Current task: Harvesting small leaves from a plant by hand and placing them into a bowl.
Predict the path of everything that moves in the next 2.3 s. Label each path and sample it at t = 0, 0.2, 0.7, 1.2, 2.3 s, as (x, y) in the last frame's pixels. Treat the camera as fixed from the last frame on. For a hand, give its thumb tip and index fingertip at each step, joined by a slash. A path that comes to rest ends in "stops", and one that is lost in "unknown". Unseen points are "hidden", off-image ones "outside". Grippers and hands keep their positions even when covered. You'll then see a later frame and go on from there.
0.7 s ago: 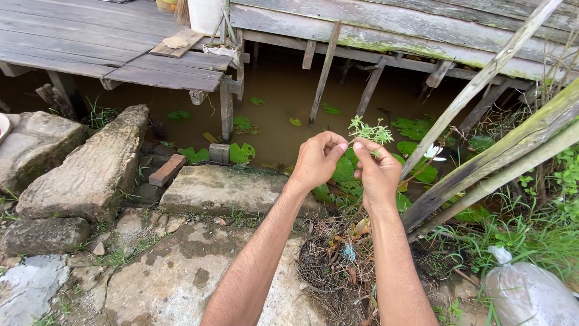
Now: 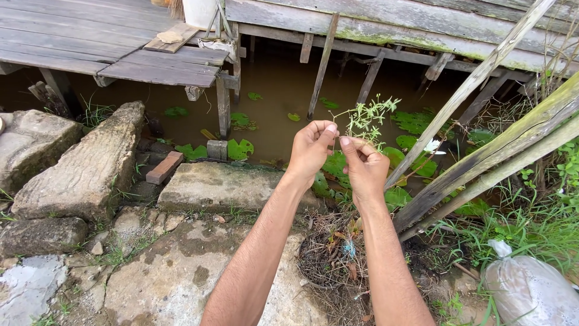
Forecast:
leafy green plant sprig: (369, 120) (368, 121) (363, 121) (363, 131) (362, 113)
thin green sprig with tiny leaves: hidden hidden (306, 86) (347, 120) (320, 96)
left hand: (334, 127)/(337, 127) (330, 127)/(334, 127) (290, 118)/(294, 117) (337, 142)/(336, 141) (329, 126)/(327, 126)
right hand: (344, 141)/(342, 140) (340, 141)/(339, 139) (334, 147)/(335, 148) (339, 155)/(343, 156) (355, 149)/(356, 140)

